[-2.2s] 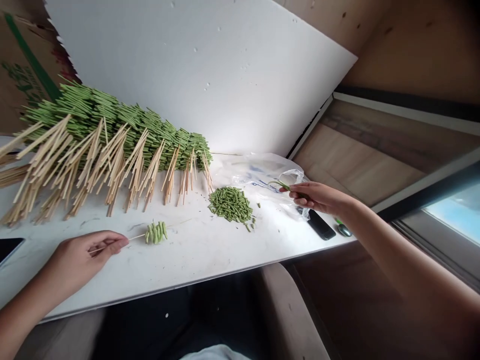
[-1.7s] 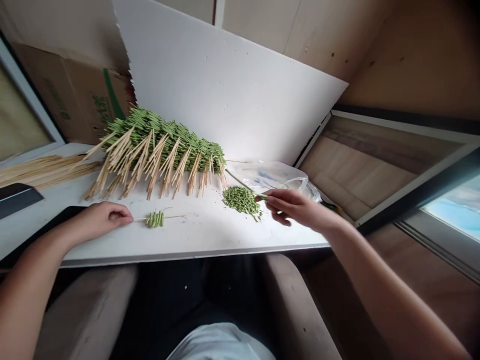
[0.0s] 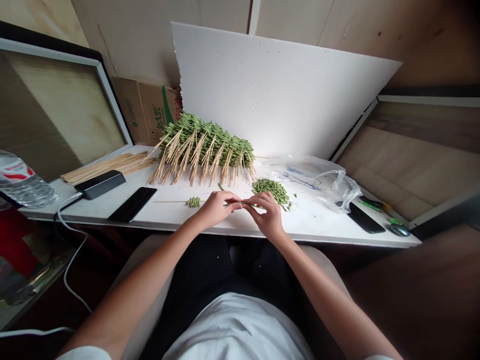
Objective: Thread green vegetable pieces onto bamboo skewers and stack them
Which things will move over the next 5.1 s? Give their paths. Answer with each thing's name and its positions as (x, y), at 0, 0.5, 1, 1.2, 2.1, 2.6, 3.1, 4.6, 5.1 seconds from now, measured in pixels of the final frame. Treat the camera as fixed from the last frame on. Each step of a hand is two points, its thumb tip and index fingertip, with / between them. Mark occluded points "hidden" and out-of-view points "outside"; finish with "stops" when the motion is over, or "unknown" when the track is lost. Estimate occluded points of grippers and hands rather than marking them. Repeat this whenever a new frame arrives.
bamboo skewer with green pieces: (193, 202) (193, 202) (193, 202) (193, 202) (193, 202) (193, 202) (193, 202) (242, 191) (243, 191)
long green bean: (231, 197) (231, 196) (232, 198) (233, 198) (234, 198) (239, 200) (243, 202) stops
left hand: (243, 205)/(243, 204) (243, 209)/(245, 214) (237, 194)/(235, 197) (241, 196)/(239, 196) (244, 207)/(243, 207) (238, 210)/(238, 210) (187, 197)/(184, 194) (224, 192)/(223, 192) (225, 193)/(223, 193)
right hand: (245, 204)/(243, 201) (248, 205)/(248, 208) (246, 206)/(245, 202) (241, 208)/(243, 200) (254, 202)/(252, 205) (259, 199)/(257, 197) (261, 197)/(259, 194) (277, 186)/(274, 184) (278, 186)/(275, 184)

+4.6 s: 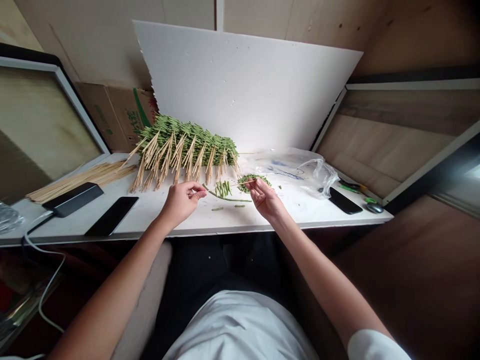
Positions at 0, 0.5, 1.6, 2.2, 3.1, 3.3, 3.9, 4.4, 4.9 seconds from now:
short green bean piece: (239, 206) (239, 206) (239, 206) (241, 204) (253, 184) (253, 184) (251, 185) (239, 193) hidden
left hand: (205, 192)/(205, 192) (206, 193)/(205, 193) (212, 195)/(213, 197) (209, 193)/(210, 194) (211, 195)/(211, 196) (210, 196)/(211, 196) (210, 196)/(212, 197) (212, 196)/(214, 197) (201, 189)/(202, 190)
right hand: (256, 180)/(254, 179) (257, 179)/(256, 178) (250, 183)/(250, 181) (236, 206)/(240, 206) (259, 178)/(258, 178) (258, 179)/(257, 179) (255, 180)/(254, 181) (242, 189)/(241, 190) (215, 209)/(213, 210)

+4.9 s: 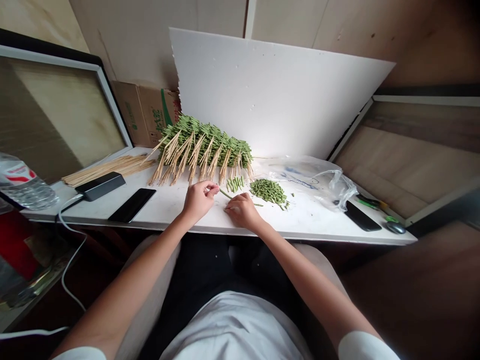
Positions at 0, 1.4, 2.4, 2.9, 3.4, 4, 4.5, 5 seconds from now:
bamboo skewer with green pieces: (234, 184) (245, 192) (247, 196) (219, 198) (207, 208) stops
long green bean: (229, 196) (229, 196) (229, 196) (238, 200) (238, 198) (219, 202) (218, 208) (226, 203)
short green bean piece: (227, 209) (268, 190) (253, 196) hidden hidden hidden hidden hidden
left hand: (217, 189)/(217, 190) (223, 195)/(223, 196) (225, 197)/(227, 198) (203, 199)/(202, 199) (207, 194)/(205, 195) (234, 199)/(237, 199) (232, 206)/(240, 215) (230, 200)/(238, 204)
right hand: (226, 209)/(225, 210) (272, 185)/(269, 185) (258, 191)/(256, 194) (254, 204)/(252, 203) (254, 199)/(252, 201) (243, 201)/(242, 199) (243, 205)/(242, 211) (246, 200)/(248, 201)

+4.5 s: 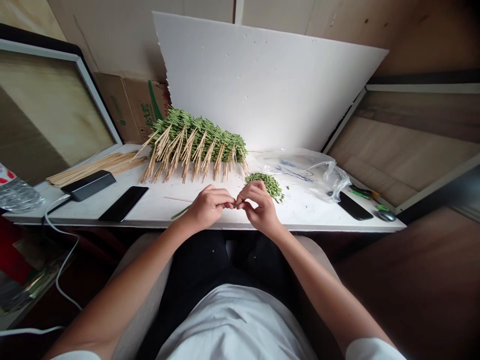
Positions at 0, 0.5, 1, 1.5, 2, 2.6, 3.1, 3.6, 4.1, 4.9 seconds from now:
long green bean: (206, 202) (216, 197) (226, 199) (229, 195) (227, 205) (221, 191) (227, 193) (228, 201) (223, 192) (228, 194)
left hand: (226, 200)/(234, 209) (223, 195)/(232, 198) (229, 196)/(236, 182) (232, 196)/(233, 194) (230, 200)/(233, 208) (223, 191)/(229, 191) (234, 196)/(234, 190) (237, 201)/(237, 204) (225, 191)/(232, 192) (233, 197)/(235, 190)
right hand: (237, 199)/(236, 205) (240, 194)/(243, 195) (235, 199)/(231, 193) (238, 197)/(238, 192) (237, 200)/(236, 205) (250, 190)/(248, 199) (238, 195)/(236, 193) (237, 200)/(237, 201) (246, 191)/(248, 194) (237, 197)/(235, 195)

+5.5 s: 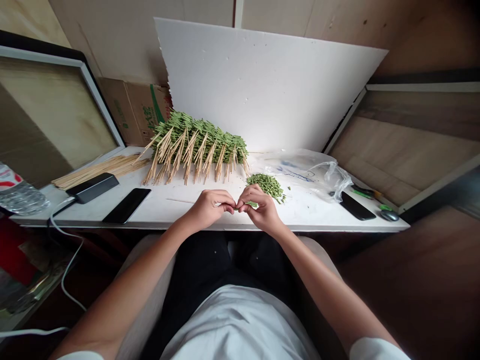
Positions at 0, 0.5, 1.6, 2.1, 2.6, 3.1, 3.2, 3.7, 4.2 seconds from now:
bamboo skewer with green pieces: (201, 204) (201, 204) (201, 204) (201, 204) (201, 204) (203, 204) (203, 205) (204, 205) (224, 183)
long green bean: (228, 205) (223, 196) (230, 199) (226, 203) (223, 195) (234, 200) (233, 202) (248, 191) hidden
left hand: (232, 205)/(237, 212) (224, 195)/(232, 195) (234, 199)/(235, 202) (235, 203)/(234, 208) (229, 186)/(229, 191) (237, 196)/(235, 195) (236, 195)/(235, 196) (190, 202)/(190, 202) (206, 185)/(206, 186)
right hand: (236, 207)/(236, 209) (251, 193)/(251, 196) (237, 201)/(235, 200) (244, 200)/(242, 203) (252, 195)/(253, 201) (234, 202)/(233, 198) (234, 204)/(233, 198) (249, 189)/(246, 188) (263, 180)/(262, 179)

